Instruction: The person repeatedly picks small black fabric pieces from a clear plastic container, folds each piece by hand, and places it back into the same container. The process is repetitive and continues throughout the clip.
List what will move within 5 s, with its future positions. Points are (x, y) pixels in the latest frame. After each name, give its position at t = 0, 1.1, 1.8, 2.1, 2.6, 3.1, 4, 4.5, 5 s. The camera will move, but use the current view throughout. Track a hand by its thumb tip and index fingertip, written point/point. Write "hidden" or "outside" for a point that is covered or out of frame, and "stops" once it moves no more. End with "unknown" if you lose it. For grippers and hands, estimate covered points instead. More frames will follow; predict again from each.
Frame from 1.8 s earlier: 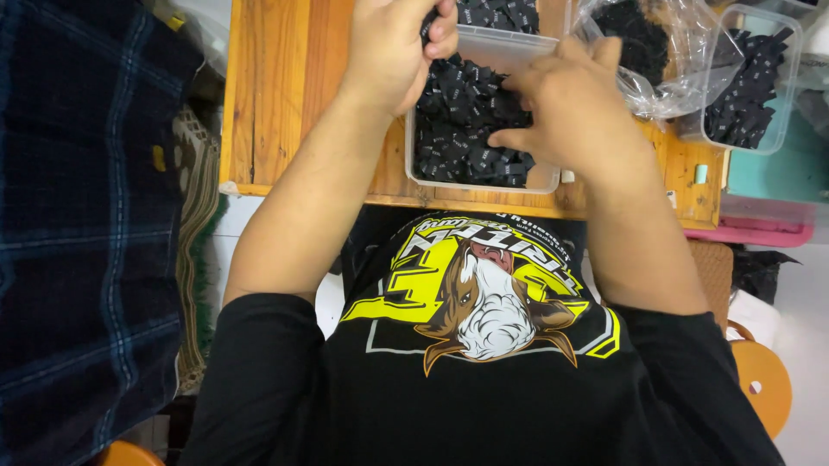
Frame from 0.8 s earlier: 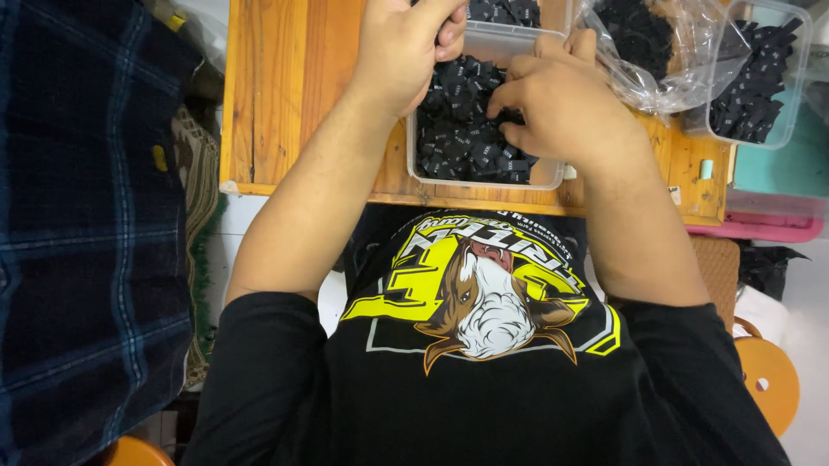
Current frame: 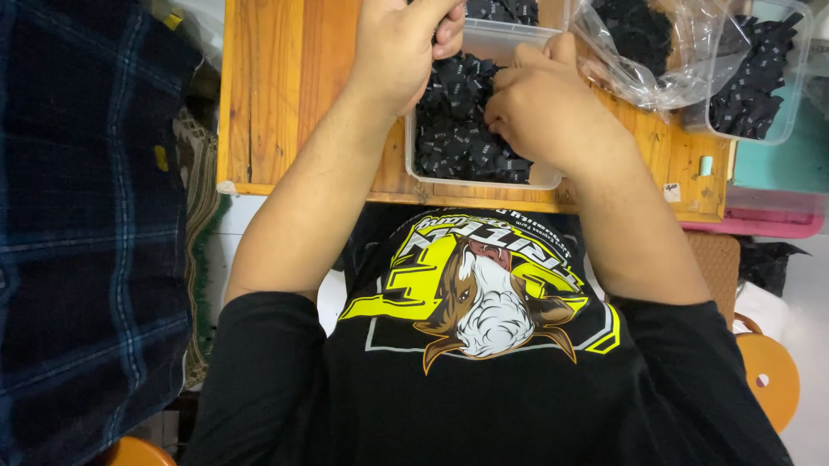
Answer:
bunch of small black fabric labels: hidden (462, 51) (456, 62) (462, 75) (472, 94) (457, 33) stops
left hand: outside/(439, 16) (519, 60)/(510, 64) (497, 77)/(492, 87) (475, 91)/(473, 111) (481, 96)/(486, 114) (500, 30)/(503, 44) (499, 34)/(503, 48) stops
right hand: (496, 117)/(495, 128) (533, 58)/(536, 57) (648, 22)/(652, 34) (682, 38)/(682, 43) (606, 47)/(597, 34) (504, 135)/(510, 110) (525, 114)/(511, 112) (525, 101)/(512, 98) (525, 121)/(511, 102)

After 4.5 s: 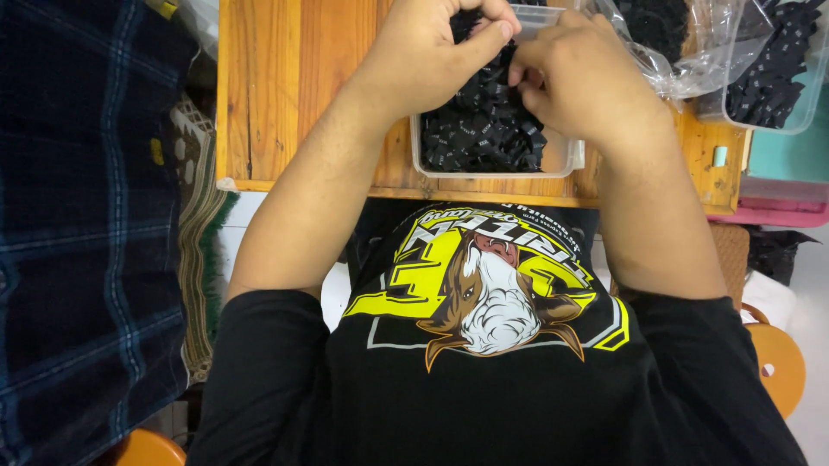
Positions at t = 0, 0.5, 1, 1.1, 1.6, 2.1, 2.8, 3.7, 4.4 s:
bunch of small black fabric labels: (464, 23) (464, 25) (466, 26) (467, 26) (467, 28) (467, 27) (466, 26) hidden (514, 49)
left hand: (505, 24)/(511, 39) (506, 24)/(510, 40) (508, 26)/(511, 42) (508, 25)/(510, 43) (508, 27)/(512, 42) (507, 26)/(513, 42) (512, 25)/(512, 42) outside outside/(549, 18)
right hand: (531, 91)/(518, 88) (531, 111)/(516, 92) (537, 98)/(514, 91) (535, 103)/(511, 83) (530, 98)/(524, 97) (532, 99)/(520, 94) (521, 118)/(514, 97) (499, 113)/(509, 79) (492, 58)/(519, 43)

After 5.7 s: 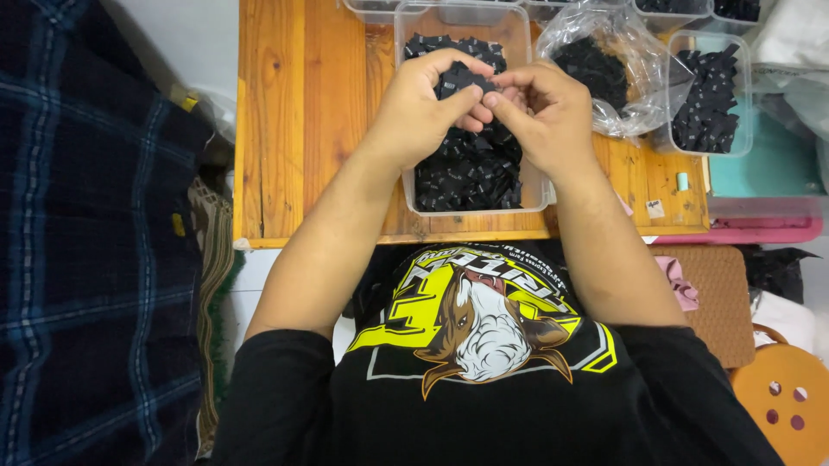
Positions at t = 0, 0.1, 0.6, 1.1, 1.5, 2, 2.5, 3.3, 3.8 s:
bunch of small black fabric labels: (460, 82) (457, 81) (453, 75) (458, 73) (455, 78) (427, 74) (433, 68) (421, 66) (420, 65)
small black fabric label: hidden hidden hidden hidden (483, 82) (471, 75) (481, 62) (491, 50) (493, 45)
left hand: (480, 88)/(492, 75) (480, 88)/(490, 74) (476, 84)/(477, 69) (488, 84)/(484, 70) (487, 89)/(485, 73) (458, 74)/(457, 65) (467, 67)/(461, 60) (435, 62)/(446, 47) (447, 59)/(442, 46)
right hand: (491, 93)/(494, 83) (502, 87)/(498, 80) (584, 48)/(587, 70) (555, 75)/(560, 47) (492, 82)/(490, 85) (490, 71)/(489, 73) (492, 68)/(492, 65) (497, 50)/(498, 26) (495, 48)/(498, 23)

